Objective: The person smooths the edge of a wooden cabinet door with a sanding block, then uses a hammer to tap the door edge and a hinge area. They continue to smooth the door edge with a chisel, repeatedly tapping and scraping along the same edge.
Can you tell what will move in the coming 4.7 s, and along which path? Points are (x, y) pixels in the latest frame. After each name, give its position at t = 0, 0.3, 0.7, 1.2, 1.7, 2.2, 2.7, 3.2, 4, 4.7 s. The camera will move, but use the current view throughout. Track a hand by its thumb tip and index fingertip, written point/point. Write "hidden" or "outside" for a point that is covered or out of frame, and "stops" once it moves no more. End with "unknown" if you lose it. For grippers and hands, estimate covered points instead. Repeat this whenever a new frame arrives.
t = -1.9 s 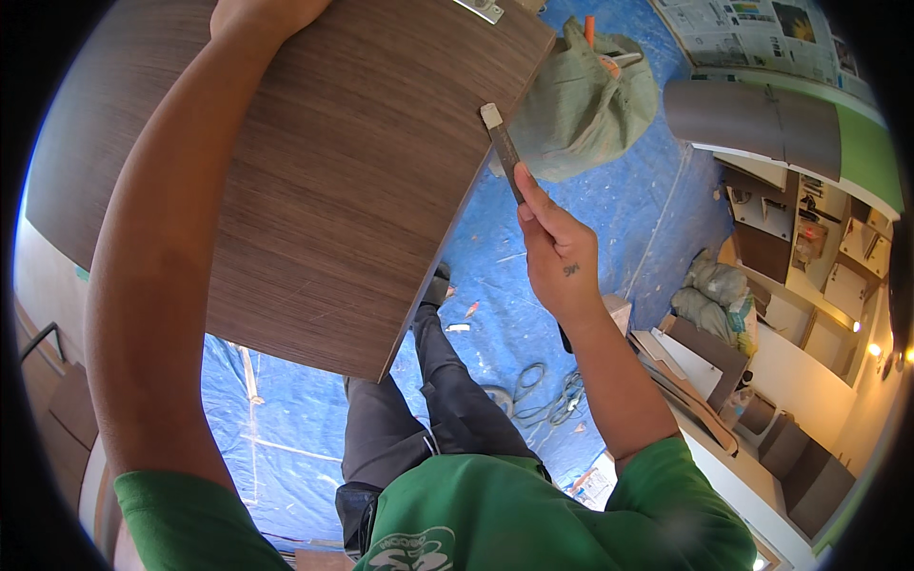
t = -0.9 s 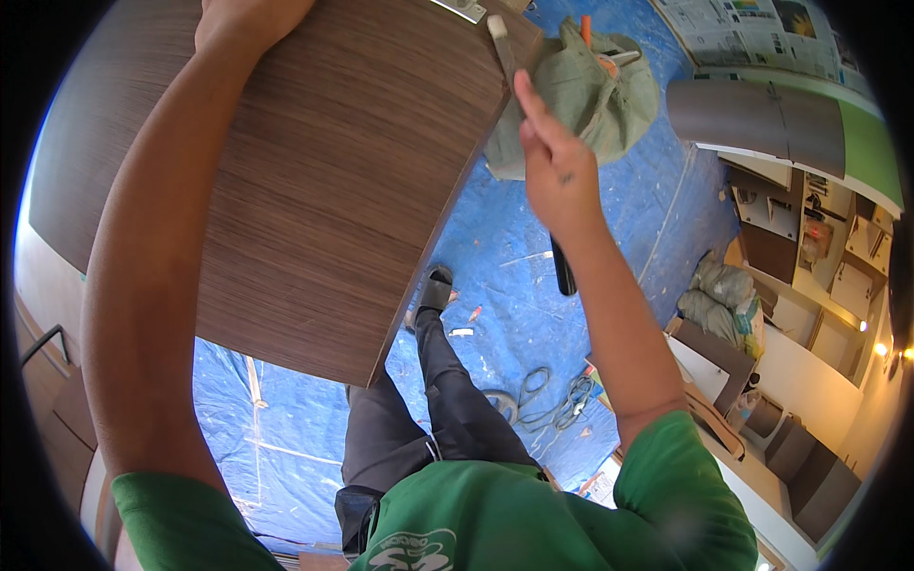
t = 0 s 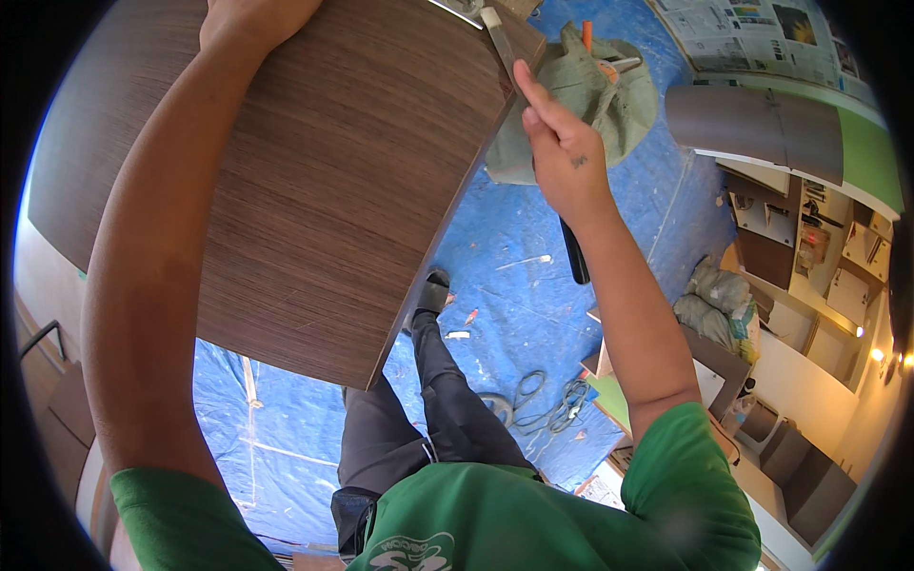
flat metal file with black handle: (541, 137) (542, 147) (540, 153) (551, 124) (550, 152) (551, 185) (553, 149) (557, 110) (591, 198) (539, 336)
right hand: (525, 128)/(517, 69) (531, 142)/(521, 89) (529, 139)/(519, 90) (538, 101)/(528, 52) (535, 128)/(525, 81) (536, 148)/(528, 103) (536, 122)/(528, 78) (541, 79)/(534, 34) (583, 171)/(580, 146) (534, 321)/(528, 309)

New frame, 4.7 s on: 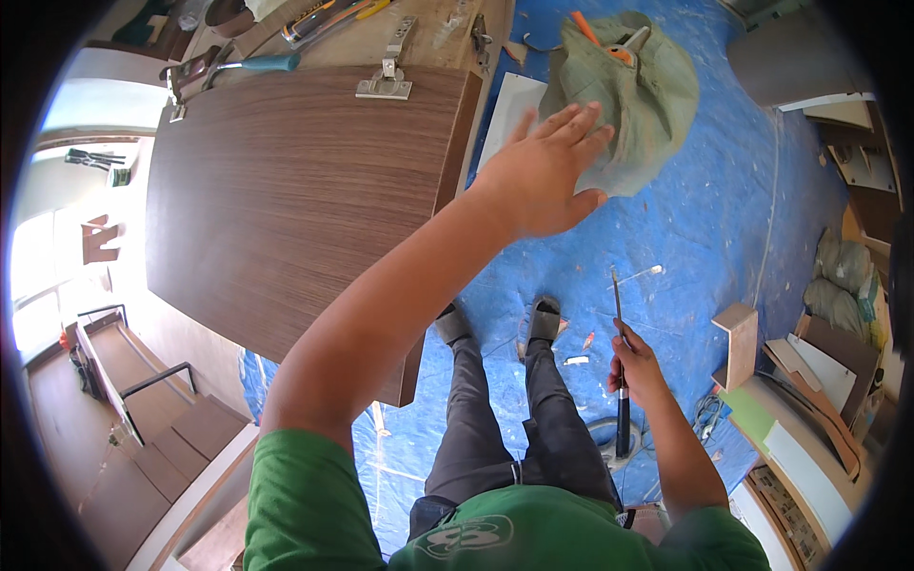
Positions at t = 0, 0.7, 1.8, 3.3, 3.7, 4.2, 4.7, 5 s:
flat metal file with black handle: (623, 357) (620, 325) (625, 319) (518, 268) (520, 257) (516, 240) (527, 172) (600, 219)
left hand: (599, 192)/(596, 118) (533, 226)/(529, 146) (527, 374)/(550, 319) (305, 132)/(275, 88) (312, 129)/(275, 90) (318, 129)/(278, 89) (323, 129)/(286, 84) (427, 183)/(400, 115)
right hand: (613, 341)/(612, 329) (603, 336)/(603, 338) (619, 312)/(605, 316) (522, 280)/(498, 238) (516, 270)/(501, 225) (518, 253)/(506, 210) (516, 178)/(517, 134) (586, 196)/(580, 189)

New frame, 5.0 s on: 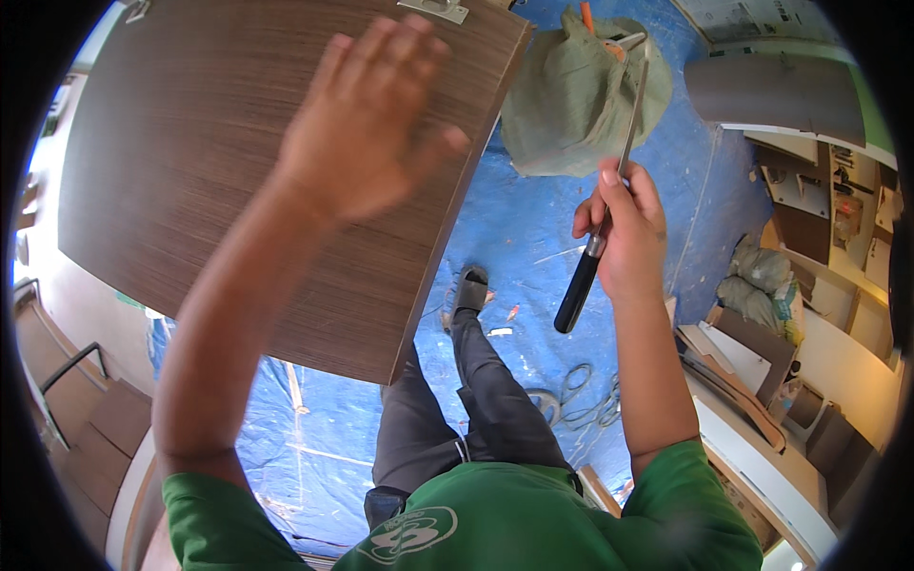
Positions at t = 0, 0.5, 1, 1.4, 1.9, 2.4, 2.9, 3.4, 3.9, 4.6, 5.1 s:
flat metal file with black handle: (615, 191) (622, 221) (540, 206) (532, 212) (538, 165) (544, 138) (542, 171) (546, 138) (537, 186) (538, 142) (522, 218)
left hand: (446, 120)/(435, 40) (498, 186)/(498, 101) outside outside outside outside outside outside outside outside outside
right hand: (611, 168)/(595, 161) (626, 195)/(607, 182) (529, 209)/(523, 149) (531, 219)/(512, 157) (530, 173)/(516, 110) (534, 128)/(530, 75) (529, 163)/(528, 112) (534, 140)/(522, 83) (530, 189)/(517, 129) (531, 147)/(518, 88) (517, 209)/(502, 151)

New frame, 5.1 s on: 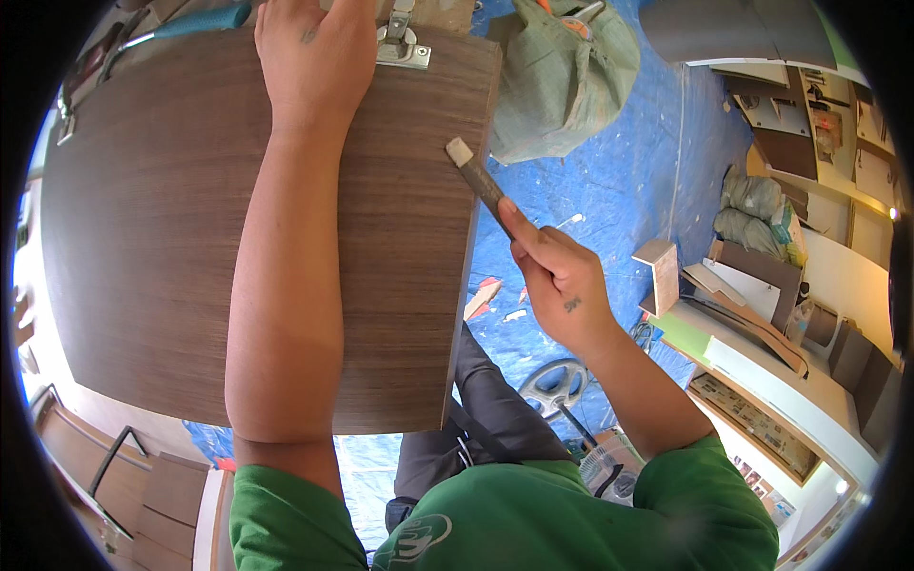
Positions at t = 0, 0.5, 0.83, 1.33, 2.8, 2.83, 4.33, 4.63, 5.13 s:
flat metal file with black handle: (531, 254) (548, 279) (569, 317) (567, 322) (580, 319) (582, 319) (580, 270) (582, 303) (613, 285)
left hand: outside outside (471, 119)/(447, 39) (472, 221)/(492, 136) (537, 335)/(574, 279) (541, 337)/(579, 285) (568, 314)/(561, 292) (583, 306)/(570, 260) (501, 252)/(471, 179)
right hand: (523, 242)/(500, 193) (536, 277)/(534, 229) (556, 301)/(565, 264) (558, 310)/(561, 279) (579, 335)/(575, 337) (579, 334)/(575, 336) (567, 267)/(562, 257) (576, 314)/(561, 302) (601, 283)/(590, 258)

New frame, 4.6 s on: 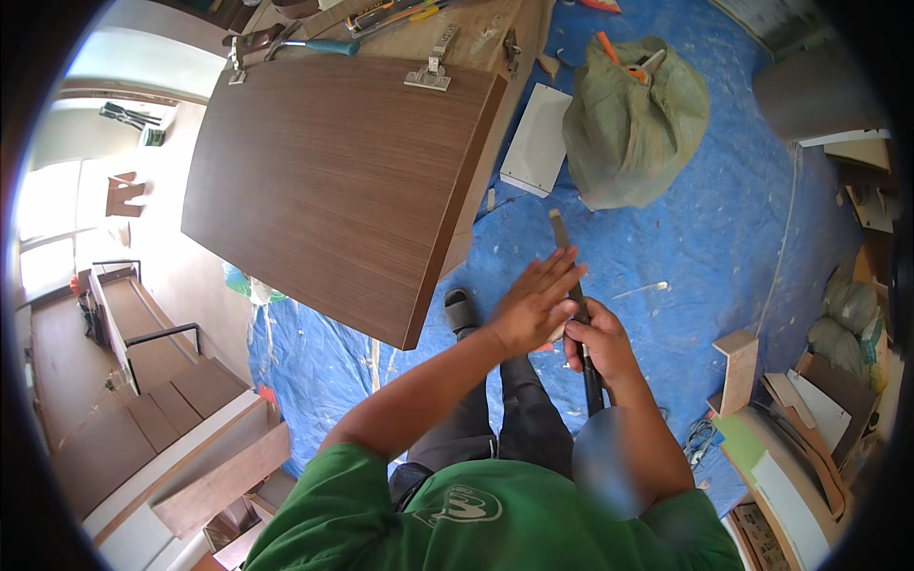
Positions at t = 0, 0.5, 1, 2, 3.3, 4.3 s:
flat metal file with black handle: (581, 314) (624, 312) (637, 270) (532, 195) (527, 178) (529, 133)
left hand: (577, 313)/(577, 269) (498, 232)/(474, 167) (552, 183)/(548, 166) (374, 18)/(392, 22) stops
right hand: (570, 320)/(564, 310) (607, 303)/(609, 282) (636, 248)/(631, 230) (525, 187)/(512, 146) (522, 173)/(508, 131) (525, 133)/(508, 93)

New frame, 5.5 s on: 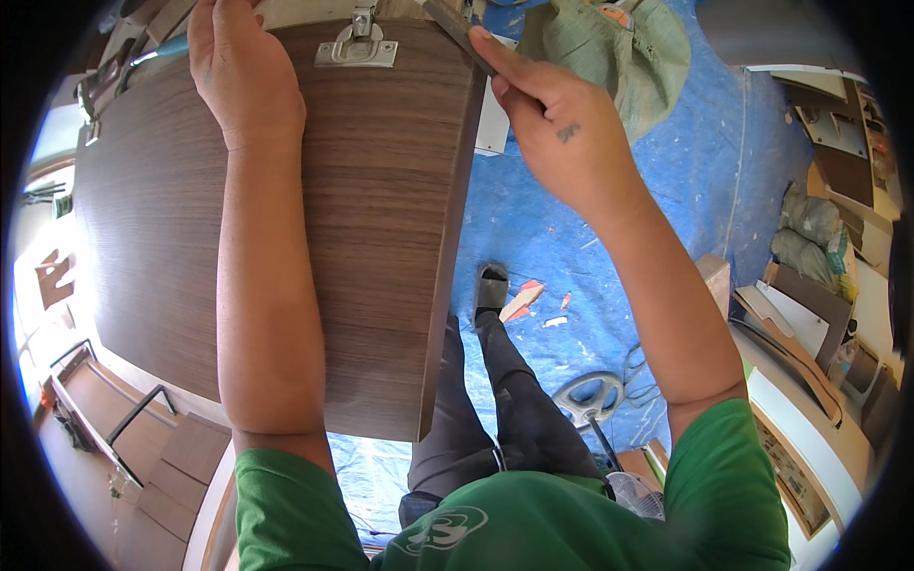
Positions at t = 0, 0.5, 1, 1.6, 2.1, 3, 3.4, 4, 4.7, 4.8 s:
flat metal file with black handle: (517, 103) (524, 150) (541, 186) (540, 121) (547, 126) (536, 96) (579, 88) (560, 302) (595, 365) (591, 361)
left hand: outside outside outside outside outside outside outside outside (517, 219)/(511, 140) (509, 253)/(516, 172)
right hand: (521, 106)/(479, 42) (515, 166)/(481, 99) (524, 194)/(510, 125) (530, 115)/(494, 57) (535, 124)/(500, 68) (523, 102)/(494, 43) (539, 44)/(539, 0) (538, 285)/(538, 284) (580, 341)/(579, 342) (578, 342)/(577, 342)

